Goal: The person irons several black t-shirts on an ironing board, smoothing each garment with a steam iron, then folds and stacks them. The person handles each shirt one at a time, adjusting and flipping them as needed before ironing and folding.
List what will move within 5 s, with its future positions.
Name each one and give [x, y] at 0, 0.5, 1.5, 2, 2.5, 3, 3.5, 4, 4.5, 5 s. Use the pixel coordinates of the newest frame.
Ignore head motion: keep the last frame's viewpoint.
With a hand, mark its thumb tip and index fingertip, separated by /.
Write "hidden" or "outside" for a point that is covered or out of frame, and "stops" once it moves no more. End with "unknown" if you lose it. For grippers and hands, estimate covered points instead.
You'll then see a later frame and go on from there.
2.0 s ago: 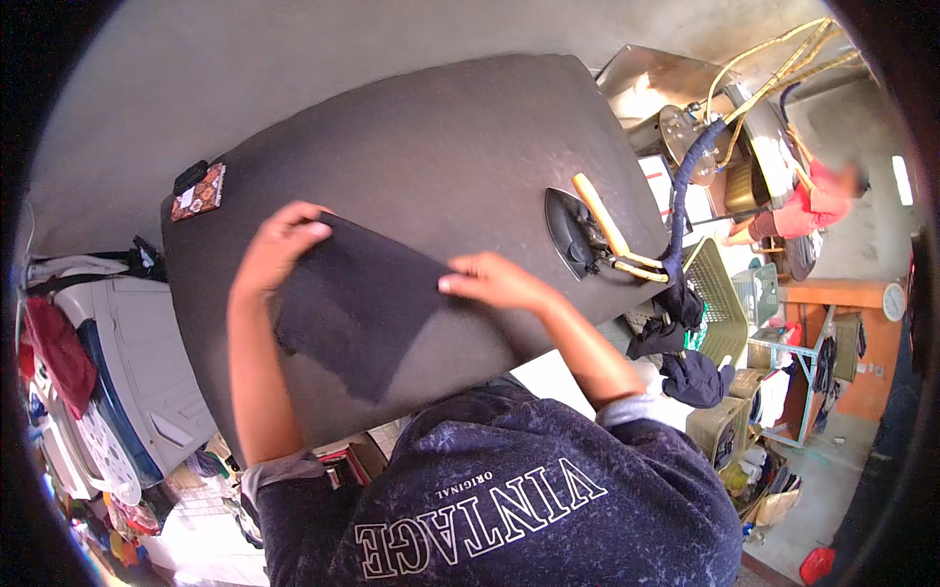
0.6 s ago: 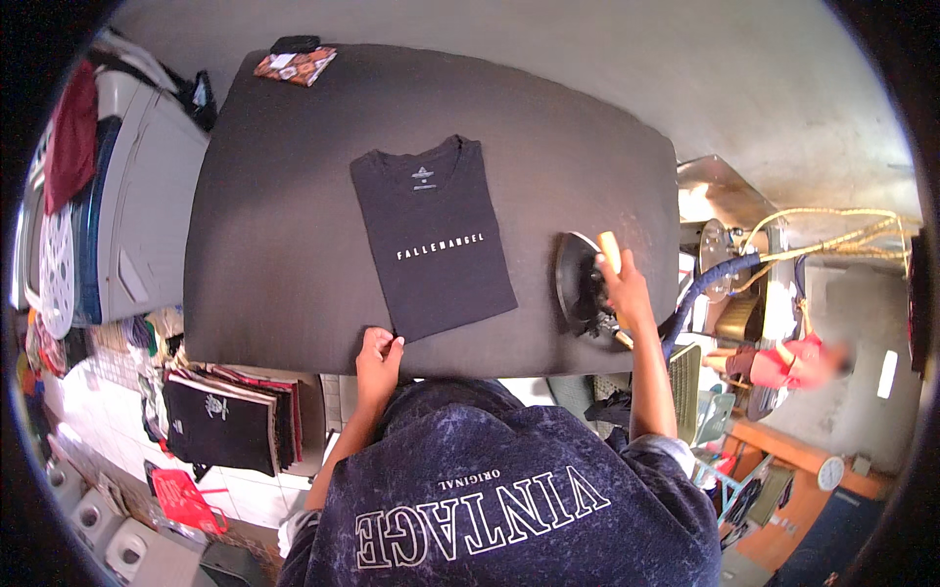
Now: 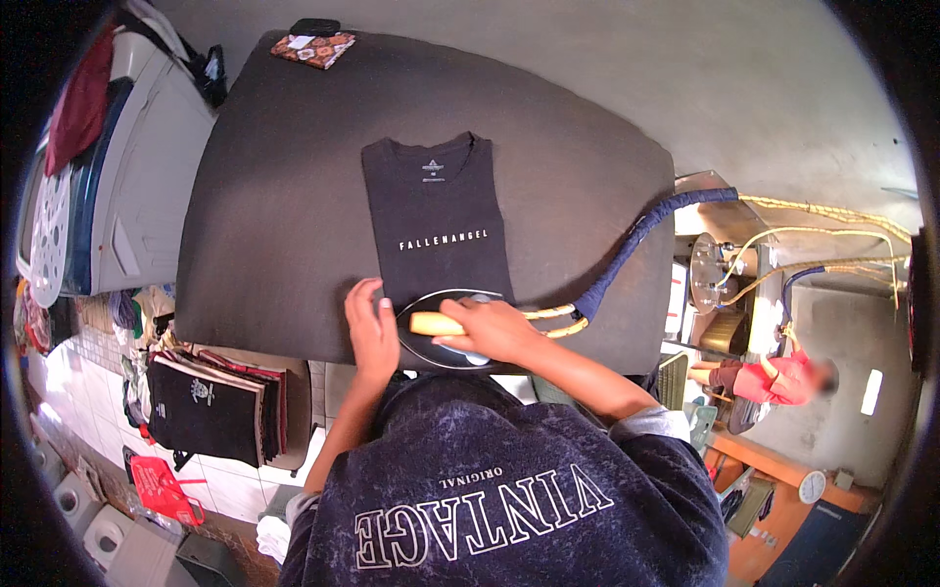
folded black t-shirt with FALLENANGEL lettering: [438, 232] [438, 232] [400, 243] [189, 417] [208, 415] [211, 411] [211, 410] [206, 411] [214, 409] [215, 410]
steam iron with wooden handle: [452, 329] [520, 281] [578, 252] stops
left hand: [383, 301]/[377, 282] [419, 279]/[404, 243] [336, 206]/[314, 175] [158, 441]/[143, 430] [171, 440]/[162, 429] [175, 441]/[166, 430] [167, 438]/[159, 433] [178, 447]/[166, 454] [261, 458]/[264, 458] [268, 469]/[272, 470]
right hand: [439, 340]/[455, 313] [527, 262]/[549, 269] [491, 281]/[496, 281] [229, 393]/[228, 379] [255, 390]/[255, 379] [257, 386]/[257, 377] [252, 390]/[253, 382] [257, 383]/[258, 378] [263, 379]/[272, 378] [265, 383]/[270, 380]

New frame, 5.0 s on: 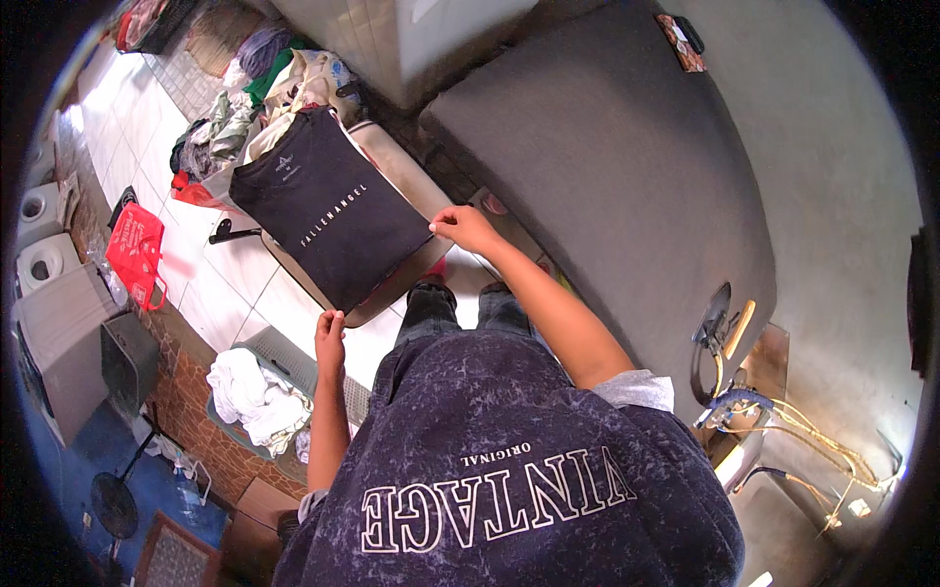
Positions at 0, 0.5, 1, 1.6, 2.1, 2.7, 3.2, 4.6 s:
left hand: [339, 310]/[340, 314] [320, 163]/[305, 133] unknown
right hand: [431, 228]/[433, 229] [366, 293]/[338, 264] [369, 306]/[346, 281] [391, 248]/[406, 208] [405, 243]/[412, 213] [420, 227]/[426, 226] [425, 221]/[421, 217] [577, 427]/[576, 433]

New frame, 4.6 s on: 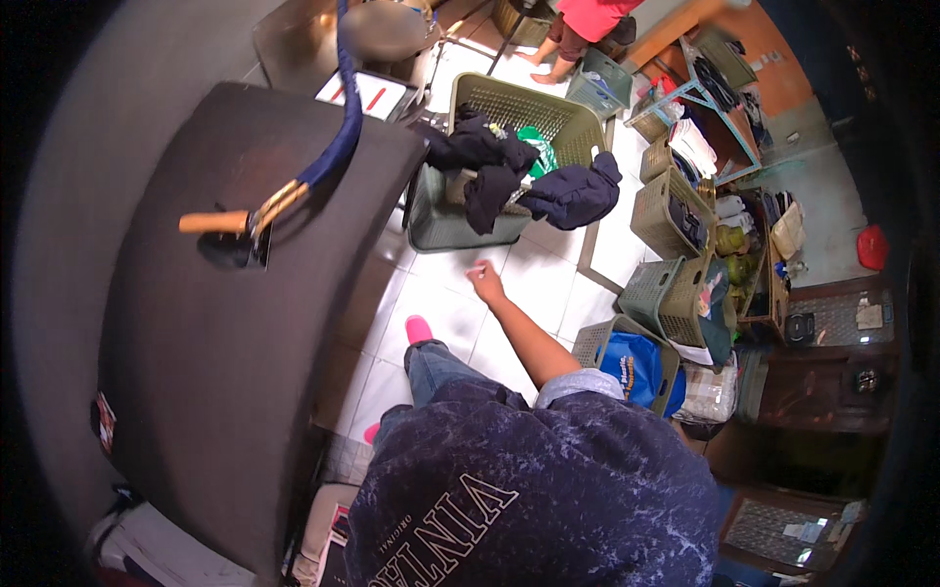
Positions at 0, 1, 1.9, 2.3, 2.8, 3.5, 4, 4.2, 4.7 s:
black t-shirt with colorful print: hidden [341, 188] [238, 382] [250, 353] [250, 399] [286, 390] [284, 406] [282, 413] [279, 402]
left hand: [357, 477]/[364, 477] [283, 286]/[316, 261] [231, 479]/[208, 471] [188, 366]/[184, 362] [195, 514]/[207, 509] [242, 446]/[222, 444] [178, 387]/[167, 384] [189, 343]/[184, 344] [177, 327]/[170, 326]
right hand: [465, 272]/[477, 262] [427, 310]/[400, 320] [212, 385]/[205, 339] [253, 322]/[241, 297] [142, 285]/[131, 235] [243, 344]/[239, 338] [224, 331]/[224, 320] [207, 352]/[205, 344] [217, 322]/[217, 311]

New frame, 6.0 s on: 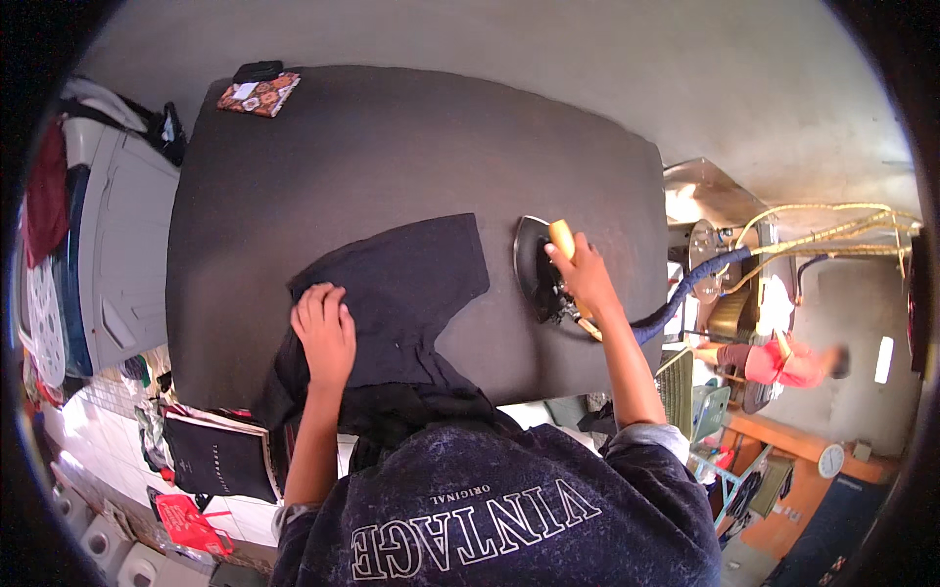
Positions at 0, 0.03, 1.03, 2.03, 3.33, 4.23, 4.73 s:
steam iron with wooden handle: [548, 270] [538, 268] [463, 244] [564, 299] [571, 290] stops
black t-shirt with colorful print: [389, 330] [389, 330] [389, 330] [379, 344] [464, 490] [416, 379] [404, 348]
left hand: [351, 314]/[347, 293] [340, 308]/[336, 287] [315, 272]/[310, 246] [380, 265]/[369, 254] [223, 440]/[235, 423] [246, 339]/[245, 328] [335, 305]/[331, 281]
right hand: [548, 248]/[568, 248] [539, 247]/[560, 243] [453, 218]/[479, 209] [514, 288]/[556, 257] [633, 495]/[647, 481] [521, 477]/[521, 466] [499, 412]/[505, 400]

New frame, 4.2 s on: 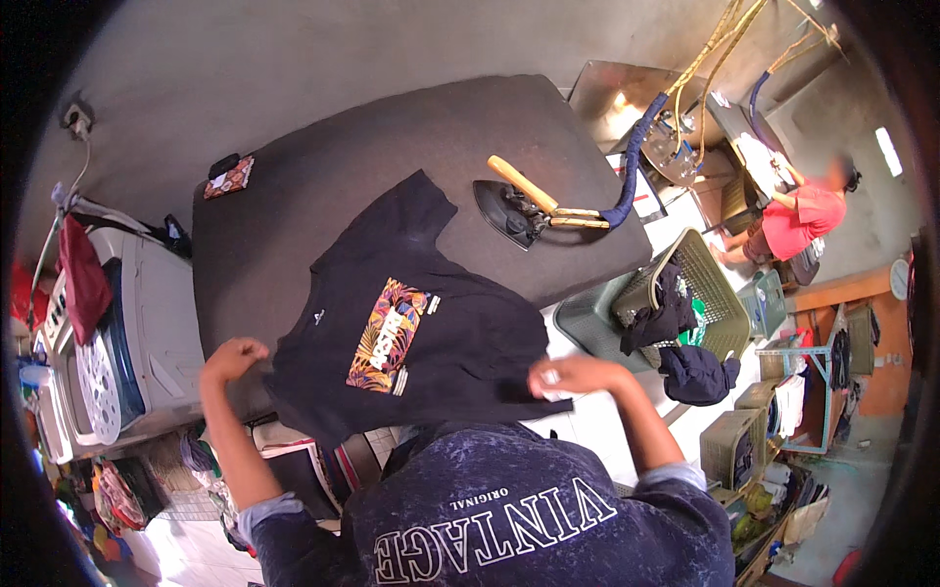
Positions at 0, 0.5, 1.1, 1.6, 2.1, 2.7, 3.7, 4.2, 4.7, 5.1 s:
steam iron with wooden handle: [513, 207] [513, 207] [503, 205] [430, 257] [383, 250] [481, 207] [521, 195] stops
black t-shirt with colorful print: [411, 335] [397, 316] [387, 311] [387, 311] [387, 311] [387, 311] [349, 340] [343, 340] [310, 336] [239, 221]
left hand: [262, 344]/[263, 340] [327, 298]/[319, 281] [433, 277]/[426, 246] [362, 307]/[342, 286] [354, 313]/[329, 292] [358, 266]/[343, 264] [213, 386]/[228, 389] [205, 380]/[212, 377] [130, 387]/[133, 380] [45, 302]/[47, 285]
right hand: [538, 384]/[539, 379] [503, 341]/[506, 330] [488, 192]/[508, 168] [416, 248]/[423, 227] [365, 236]/[370, 215] [476, 182]/[490, 168] [446, 235]/[455, 228] [434, 242]/[443, 238] [458, 186]/[465, 180] outside

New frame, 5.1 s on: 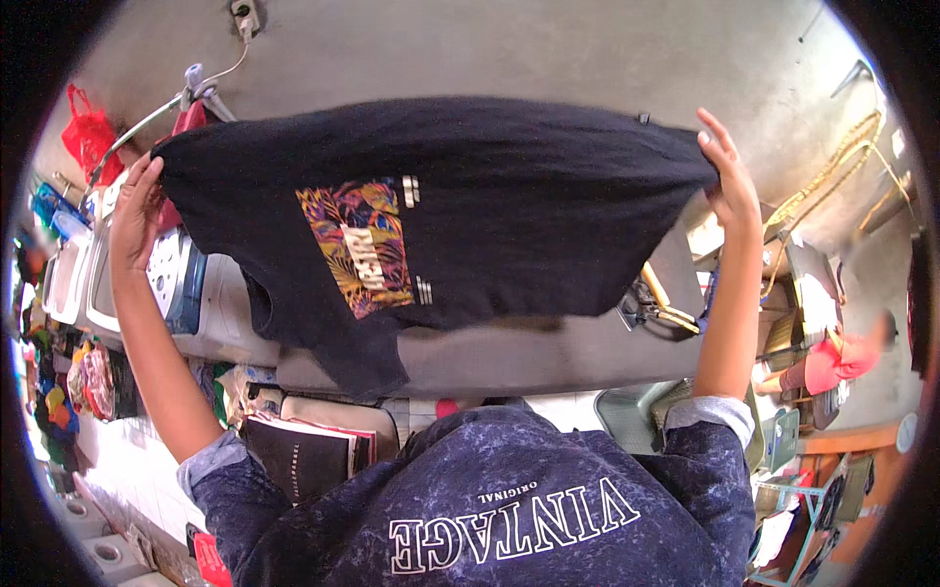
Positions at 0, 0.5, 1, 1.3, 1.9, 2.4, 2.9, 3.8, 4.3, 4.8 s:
steam iron with wooden handle: [642, 299] [642, 299] [642, 299] [642, 299] [642, 299] [642, 299] [642, 299] [627, 286] [568, 300] [352, 317]
black t-shirt with colorful print: [441, 220] [457, 127] [493, 158] [499, 65] [482, 229] [476, 281] [476, 286] [461, 297] stops
left hand: [156, 166]/[165, 151] [151, 108]/[161, 94] [269, 72]/[268, 69] [271, 4]/outside [301, 287]/[297, 273] [367, 321]/[373, 308] [400, 409]/[402, 402] [330, 351]/[323, 345] [339, 364]/[337, 375] [345, 363]/[342, 368]
right hand: [702, 139]/[696, 114] [719, 88]/[717, 74] [674, 80]/[675, 76] [715, 67]/[716, 62] [654, 279]/[661, 273] [606, 355]/[616, 347] [607, 358]/[616, 348] [631, 277]/[650, 274] [570, 283]/[587, 279] [348, 318]/[362, 297]

